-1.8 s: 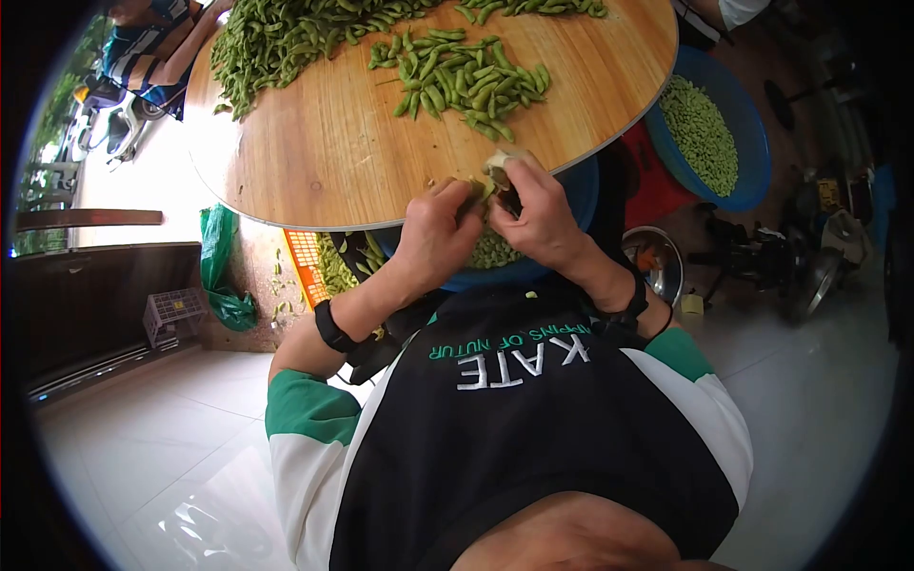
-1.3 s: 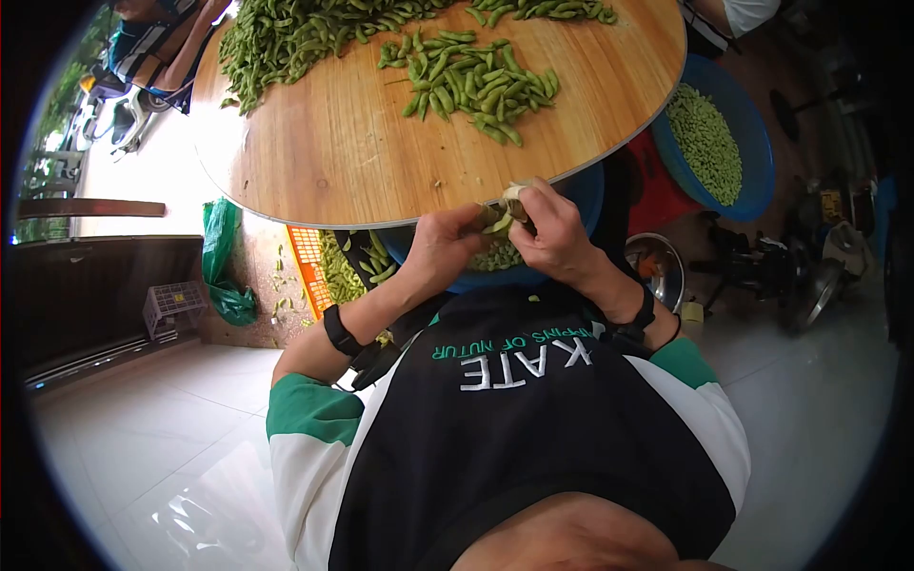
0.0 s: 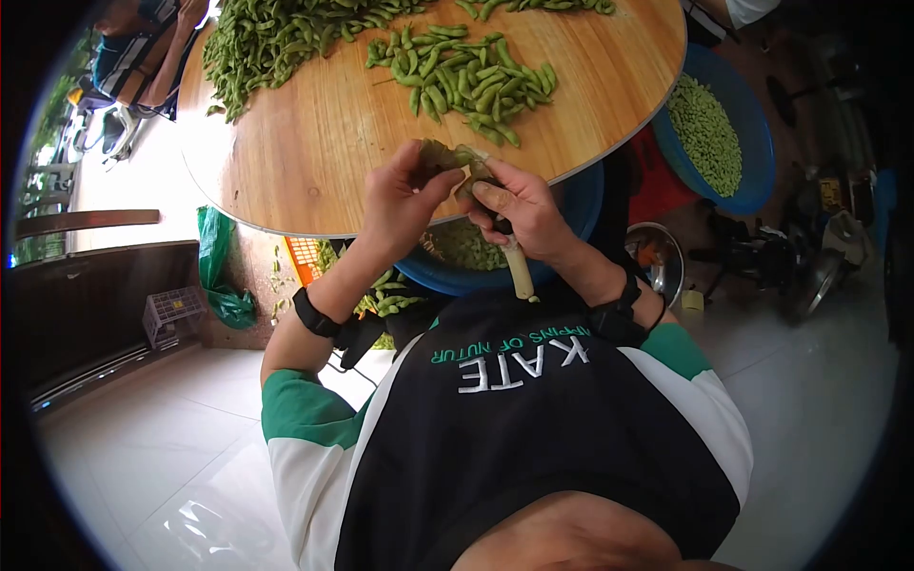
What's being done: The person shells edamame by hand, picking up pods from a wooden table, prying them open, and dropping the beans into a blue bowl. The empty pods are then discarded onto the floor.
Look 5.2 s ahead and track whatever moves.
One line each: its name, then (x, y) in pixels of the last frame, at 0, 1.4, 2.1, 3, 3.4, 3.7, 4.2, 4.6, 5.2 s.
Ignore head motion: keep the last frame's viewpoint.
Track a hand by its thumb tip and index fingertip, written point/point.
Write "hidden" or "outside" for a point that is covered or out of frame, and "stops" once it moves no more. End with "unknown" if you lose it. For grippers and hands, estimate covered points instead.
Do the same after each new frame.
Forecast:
small knife with cream handle: (513, 251) hidden hidden (543, 234) (527, 246) (528, 256) (533, 258) (551, 252) (537, 231)
green edamame pod: (463, 160) (489, 193) (481, 223) hidden hidden hidden hidden hidden hidden
green edamame pod: hidden hidden hidden (415, 96) (473, 155) (474, 169) (487, 189) (475, 202) hidden
left hand: (457, 171)/(446, 167) (479, 191)/(484, 193) (472, 235)/(470, 243) (416, 101)/(417, 100) (461, 165)/(464, 170) (462, 181)/(465, 177) (469, 182)/(474, 186) (457, 207)/(455, 211) (411, 98)/(402, 91)
right hand: (480, 185)/(457, 167) (498, 218)/(494, 186) (499, 230)/(496, 212) (517, 181)/(495, 154) (498, 181)/(467, 159) (500, 193)/(469, 168) (510, 212)/(483, 190) (517, 205)/(503, 166) (511, 178)/(492, 157)

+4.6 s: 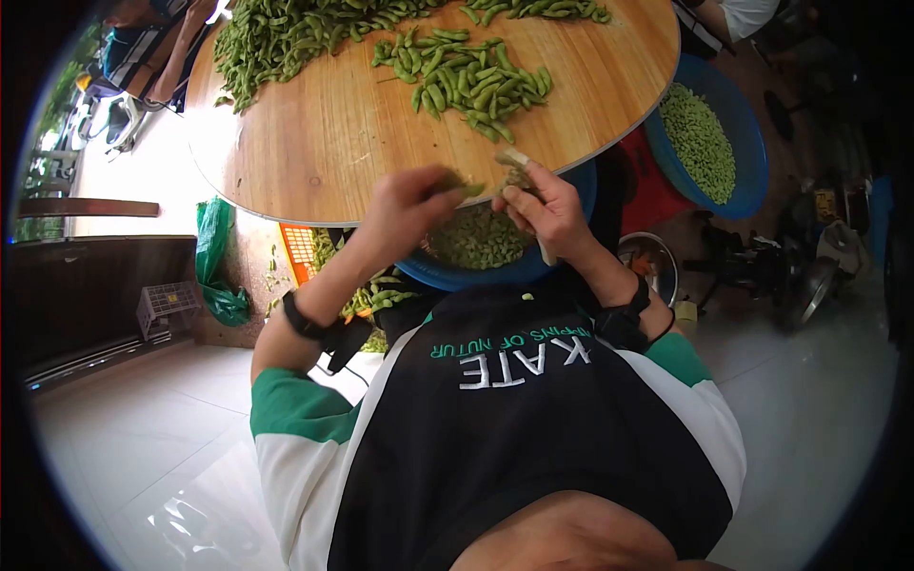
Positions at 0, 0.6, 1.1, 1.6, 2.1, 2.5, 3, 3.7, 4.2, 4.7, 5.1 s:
small knife with cream handle: (543, 240) (529, 220) (529, 224) (515, 236) (507, 237) hidden hidden hidden (537, 233) (513, 238) (514, 239)
green edamame pod: hidden hidden (414, 73) (462, 151) (459, 155) (477, 179) (464, 183) hidden hidden hidden hidden
green edamame pod: hidden hidden hidden (433, 128) (433, 128) (433, 128) (433, 128) (433, 128) (437, 127) (461, 150) (462, 151)
left hand: (452, 194)/(450, 198) (414, 95)/(406, 88) (409, 88)/(400, 79) (451, 157)/(457, 158) (448, 158)/(455, 153) (459, 168)/(469, 170) (447, 186)/(450, 169) (329, 293)/(331, 288) (431, 139)/(425, 130) (448, 159)/(452, 168) (450, 158)/(454, 164)
right hand: (510, 193)/(497, 158) (505, 168)/(487, 150) (506, 169)/(489, 153) (487, 174)/(460, 159) (479, 180)/(459, 166) (490, 190)/(478, 161) (498, 202)/(495, 176) (513, 177)/(507, 165) (509, 177)/(491, 161) (484, 176)/(457, 156) (489, 179)/(460, 154)

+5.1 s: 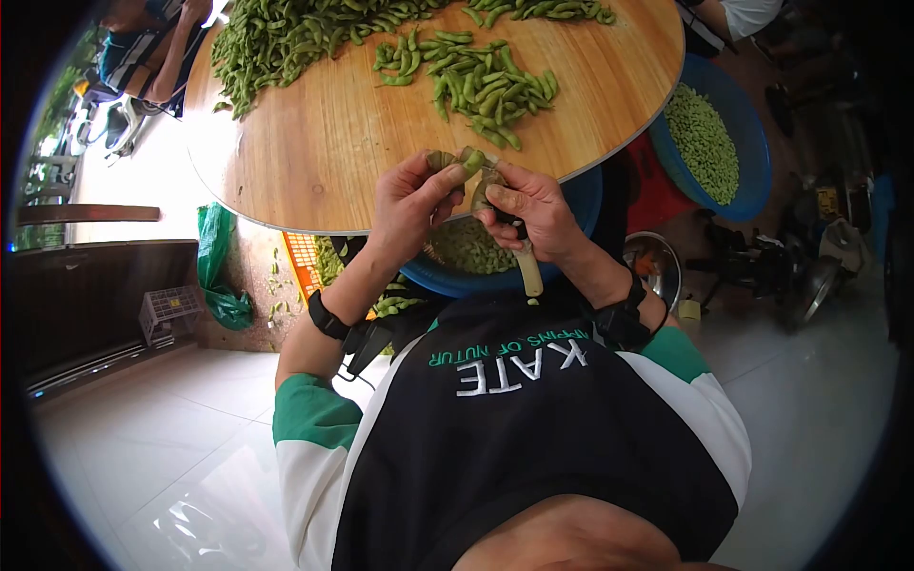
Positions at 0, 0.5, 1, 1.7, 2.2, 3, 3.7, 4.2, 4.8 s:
small knife with cream handle: (523, 250) (534, 260) (537, 264) hidden hidden (531, 222) (522, 238) (531, 230) (541, 221)
green edamame pod: (471, 163) (484, 171) (489, 166) (499, 176) (462, 237) hidden hidden hidden hidden
green edamame pod: hidden hidden hidden hidden hidden (398, 82) (470, 158) (496, 189) hidden
left hand: (457, 168)/(461, 173) (463, 166)/(469, 171) (478, 181)/(465, 178) (480, 190)/(479, 185) (432, 251)/(439, 239) (396, 92)/(393, 84) (457, 164)/(461, 155) (481, 194)/(483, 197) (374, 51)/(367, 50)
right hand: (497, 190)/(467, 163) (512, 182)/(482, 169) (513, 179)/(492, 168) (493, 198)/(502, 156) (497, 219)/(491, 202) (500, 170)/(481, 152) (492, 183)/(469, 153) (501, 210)/(497, 174) (503, 174)/(495, 158)

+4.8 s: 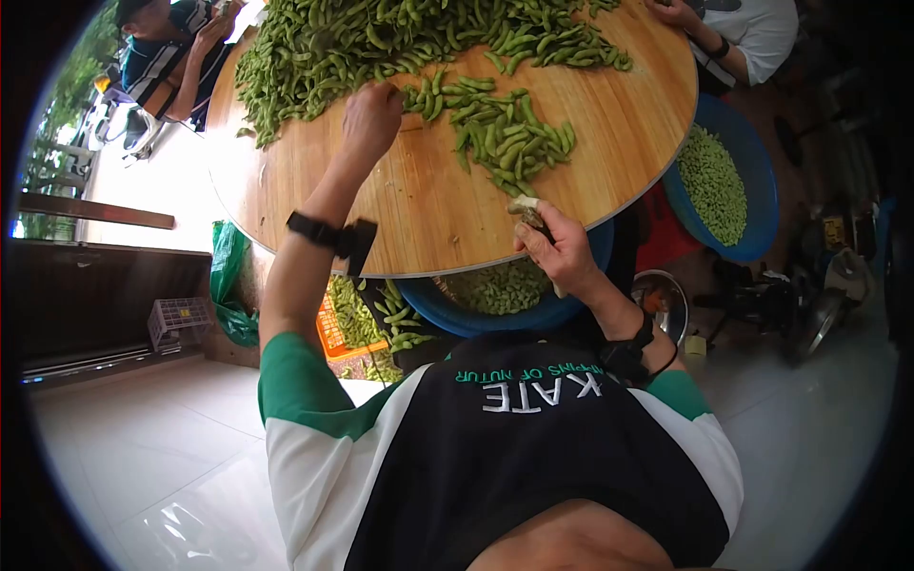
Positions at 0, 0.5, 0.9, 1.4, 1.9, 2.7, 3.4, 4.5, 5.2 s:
small knife with cream handle: (554, 277) (549, 274) (514, 297) (529, 308) (526, 303) hidden hidden (549, 298) (565, 284)
green edamame pod: (401, 97) (403, 137) (472, 210) (491, 230) (486, 226) (496, 253) hidden hidden hidden
green edamame pod: hidden (423, 161) (423, 161) (423, 161) (423, 161) (423, 161) (427, 150) (504, 231) (480, 251)
left hand: (399, 96)/(392, 93) (397, 132)/(402, 133) (457, 209)/(459, 202) (476, 231)/(471, 234) (476, 233)/(478, 235) (487, 243)/(483, 247) (423, 158)/(427, 148) (492, 229)/(498, 230) (474, 254)/(476, 261)
right hand: (521, 232)/(514, 214) (519, 222)/(506, 211) (486, 237)/(468, 219) (503, 249)/(488, 232) (503, 246)/(482, 223) (509, 272)/(506, 240) (513, 238)/(508, 208) (519, 255)/(501, 231) (519, 253)/(519, 225)

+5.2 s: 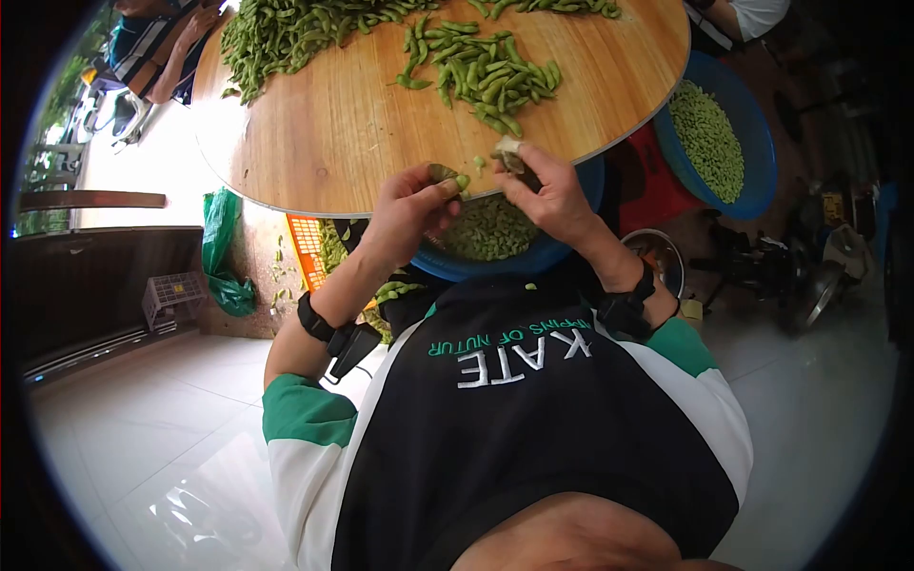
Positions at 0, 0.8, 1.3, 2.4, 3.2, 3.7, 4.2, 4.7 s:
small knife with cream handle: (551, 213) (569, 200) (517, 213) (538, 226) (531, 236) (553, 226) hidden hidden
green edamame pod: (414, 83) (418, 81) (463, 125) (470, 158) (480, 136) (498, 155) (489, 151) (489, 156)
left hand: (454, 182)/(456, 190) (410, 84)/(417, 75) (457, 126)/(454, 131) (455, 150)/(460, 150) (470, 143)/(473, 149) (481, 152)/(489, 153) (480, 163)/(472, 148) (477, 166)/(465, 149)
right hand: (502, 181)/(501, 153) (488, 192)/(484, 180) (485, 149)/(466, 134) (485, 176)/(467, 161) (509, 162)/(489, 148) (515, 177)/(499, 147) (502, 170)/(508, 149) (491, 179)/(496, 162)

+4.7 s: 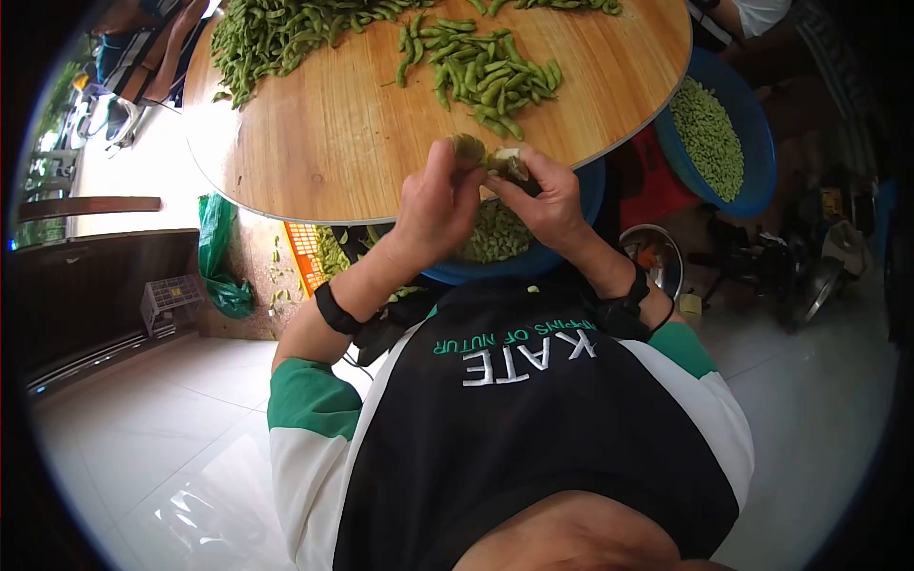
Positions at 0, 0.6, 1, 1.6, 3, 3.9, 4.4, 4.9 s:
small knife with cream handle: hidden (554, 202) (557, 253) (525, 229) (532, 253) hidden hidden hidden
green edamame pod: hidden hidden (402, 64) (464, 141) (480, 151) (486, 162) (477, 173) (464, 193)
left hand: (478, 173)/(465, 155) (382, 143)/(382, 137) (404, 70)/(397, 61) (456, 155)/(454, 162) (471, 173)/(459, 166) (473, 173)/(469, 179) (466, 184)/(466, 185) (456, 188)/(456, 184)
right hand: (492, 187)/(497, 168) (468, 206)/(461, 190) (498, 199)/(481, 170) (493, 169)/(466, 158) (511, 170)/(480, 149) (496, 169)/(505, 146) (509, 183)/(509, 164) (478, 207)/(479, 189)

